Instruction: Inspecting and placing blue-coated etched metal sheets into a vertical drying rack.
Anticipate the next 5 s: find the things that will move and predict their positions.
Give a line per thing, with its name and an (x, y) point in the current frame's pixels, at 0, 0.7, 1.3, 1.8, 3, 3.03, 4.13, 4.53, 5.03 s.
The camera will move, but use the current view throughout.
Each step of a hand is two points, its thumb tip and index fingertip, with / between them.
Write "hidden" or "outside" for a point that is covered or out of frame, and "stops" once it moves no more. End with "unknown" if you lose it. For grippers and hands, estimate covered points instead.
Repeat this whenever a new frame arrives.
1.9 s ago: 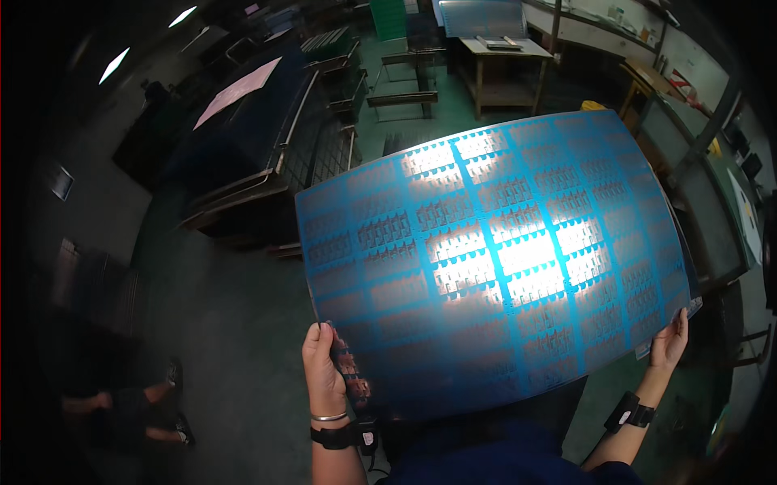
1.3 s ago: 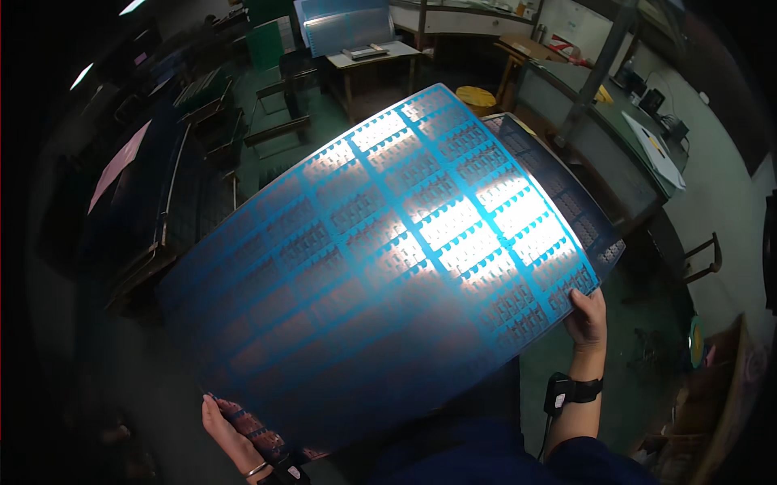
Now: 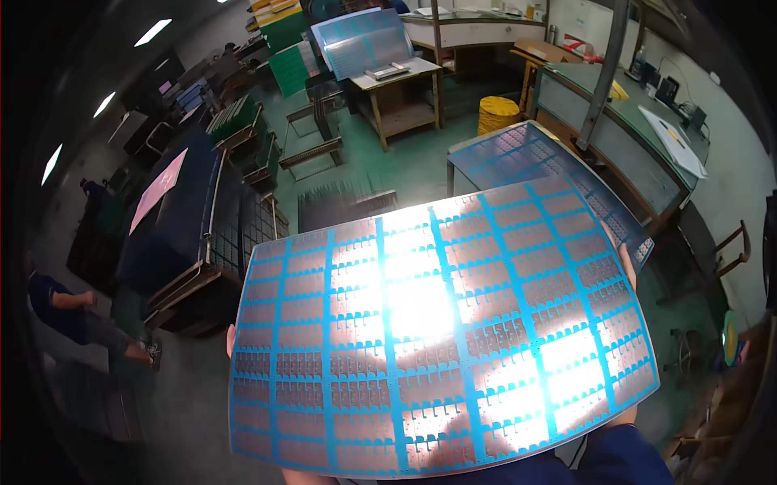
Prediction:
blue-coated etched metal sheet: (431, 330) (415, 226) (389, 222) (415, 198) (447, 260) (445, 262) (427, 185) (446, 182) (410, 221)
left hand: (244, 362)/(245, 341) (371, 358)/(369, 335) (317, 369)/(310, 345) (261, 368)/(289, 338) (277, 386)/(294, 396) (278, 385)/(295, 396) (299, 305)/(309, 300) (401, 290)/(406, 283) (412, 303)/(414, 296)
right hand: (608, 260)/(596, 247) (566, 295)/(558, 268) (567, 282)/(548, 267) (551, 277)/(542, 263) (558, 311)/(553, 281) (554, 313)/(550, 282) (505, 210)/(504, 180) (527, 191)/(529, 166) (453, 267)/(456, 243)

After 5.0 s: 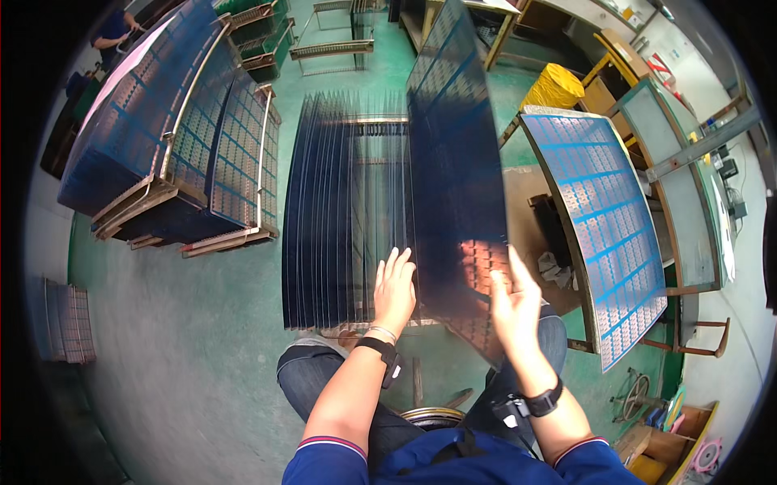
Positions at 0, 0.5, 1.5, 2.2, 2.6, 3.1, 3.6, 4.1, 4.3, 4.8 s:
blue-coated etched metal sheet: (455, 188) (455, 197) (409, 216) hidden hidden hidden hidden hidden hidden hidden
blue-coated etched metal sheet: hidden hidden hidden (403, 191) (399, 267) (475, 212) (530, 319) (516, 314) (527, 248) (489, 368)
left hand: (409, 277)/(414, 269) (417, 286)/(410, 285) (414, 289)/(407, 285) (324, 314)/(325, 297) (169, 400)/(194, 395) (246, 370)/(250, 365) (222, 397)/(238, 403) (165, 409)/(174, 399) (154, 405)/(149, 384) (217, 365)/(247, 347)
right hand: (496, 272)/(507, 242) (477, 275)/(489, 236) (428, 273)/(444, 234) (464, 309)/(474, 278) (529, 317)/(508, 295) (564, 351)/(556, 327) (656, 369)/(669, 325) (653, 349)/(646, 316) (661, 324)/(665, 306) (494, 444)/(489, 429)

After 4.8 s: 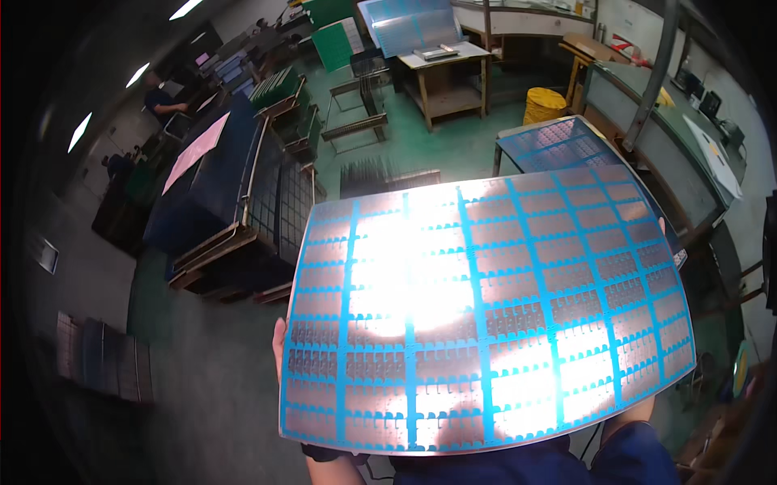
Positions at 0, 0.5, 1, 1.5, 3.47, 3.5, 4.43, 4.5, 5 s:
blue-coated etched metal sheet: (480, 309) (476, 288) (463, 273) (465, 262) (459, 192) (455, 195) (432, 222) (432, 225) (430, 243)
left hand: (286, 328)/(309, 314) (338, 336)/(344, 311) (347, 342)/(347, 313) (328, 344)/(339, 342) (421, 309)/(429, 311) (422, 308)/(429, 310) (441, 298)/(437, 277) (442, 296)/(437, 276) (447, 297)/(438, 288)
right hand: (508, 388)/(500, 373) (650, 281)/(637, 270) (641, 270)/(632, 262) (646, 279)/(638, 277) (492, 267)/(492, 261) (489, 268)/(489, 260) (452, 260)/(452, 227) (448, 261)/(447, 227) (455, 274)/(459, 246)

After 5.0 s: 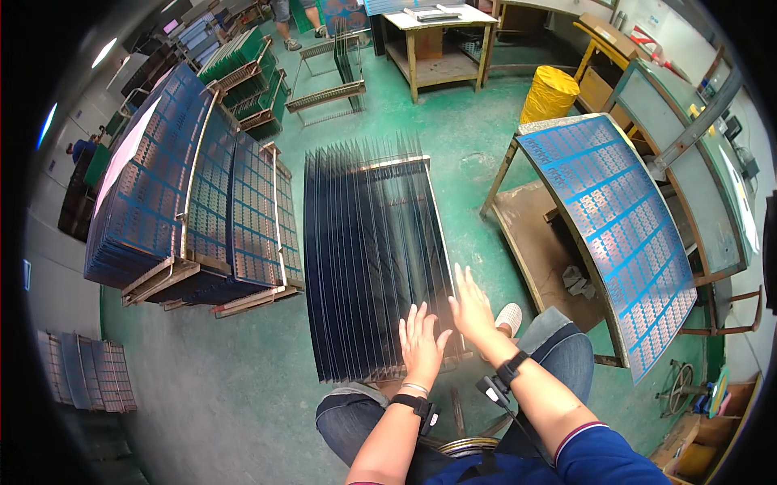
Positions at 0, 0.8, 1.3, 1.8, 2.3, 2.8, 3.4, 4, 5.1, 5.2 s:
blue-coated etched metal sheet: hidden (388, 286) (402, 347) (460, 266) (439, 361) (447, 388) (488, 395) (473, 348) (460, 325) (457, 330)
left hand: (445, 331)/(435, 319) (352, 399)/(348, 404) (240, 465)/(268, 456) (296, 415)/(303, 417) (258, 440)/(258, 431) (232, 455)/(230, 446) (266, 448)/(280, 413) (316, 442)/(305, 397) (257, 435)/(270, 434) (252, 439)/(265, 438)
right hand: (455, 301)/(463, 267) (496, 361)/(499, 332) (539, 349)/(532, 342) (576, 375)/(565, 349) (671, 318)/(665, 296) (672, 309)/(671, 294) (675, 311)/(668, 296) (668, 323)/(661, 310) (647, 339)/(645, 336) (644, 345)/(641, 342)

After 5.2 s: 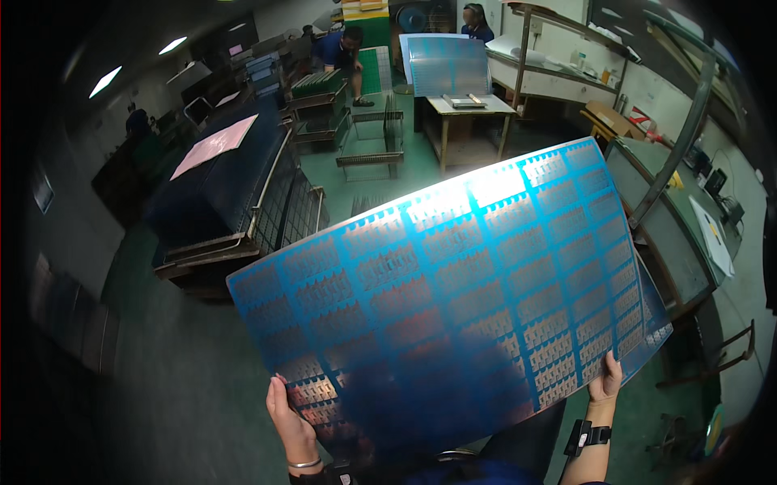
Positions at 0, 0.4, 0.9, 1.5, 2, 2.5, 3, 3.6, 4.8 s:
blue-coated etched metal sheet: (455, 301) (466, 293) (492, 298) (554, 222) (485, 250) (454, 270) (456, 265) (441, 268) (428, 278)
left hand: (272, 376)/(284, 379) (267, 384)/(278, 393) (274, 386)/(287, 405) (419, 347)/(428, 345) (408, 364)/(414, 361) (435, 342)/(438, 329) (433, 347)/(427, 346) stops
right hand: (611, 351)/(607, 347) (605, 357)/(604, 337) (596, 357)/(594, 329) (580, 355)/(591, 331) (513, 323)/(523, 299) (476, 322)/(481, 299) (473, 295)/(483, 269) (453, 297)/(458, 265) (444, 310)/(450, 282)

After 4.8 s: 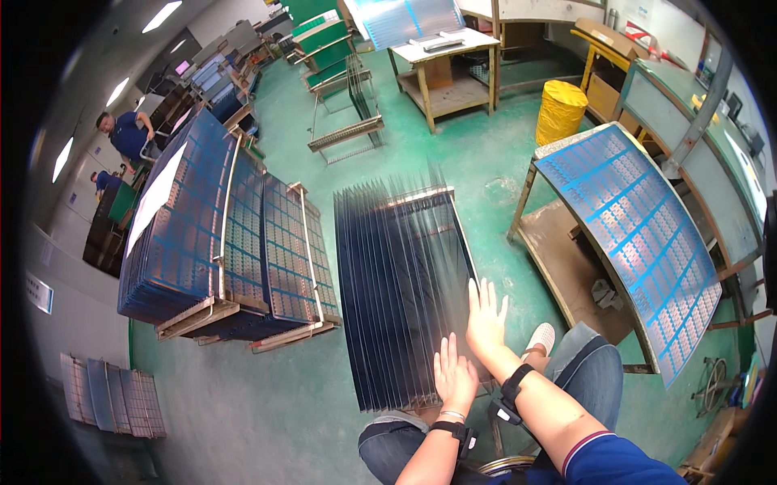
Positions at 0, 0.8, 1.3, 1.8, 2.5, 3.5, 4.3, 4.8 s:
blue-coated etched metal sheet: hidden (406, 330) (434, 424) (490, 349) (551, 413) outside (542, 437) (549, 360)
left hand: (469, 362)/(463, 361) (352, 460)/(354, 436) outside (350, 480)/(354, 474) (314, 484)/(323, 484) (232, 442)/(228, 430) outside/(378, 467) (418, 480)/(417, 471)
right hand: (473, 313)/(474, 280) (529, 372)/(532, 343) (577, 406)/(563, 372) (599, 425)/(591, 402) (683, 420)/(696, 375) (724, 339)/(728, 314) (677, 385)/(669, 375) (650, 428)/(644, 400)

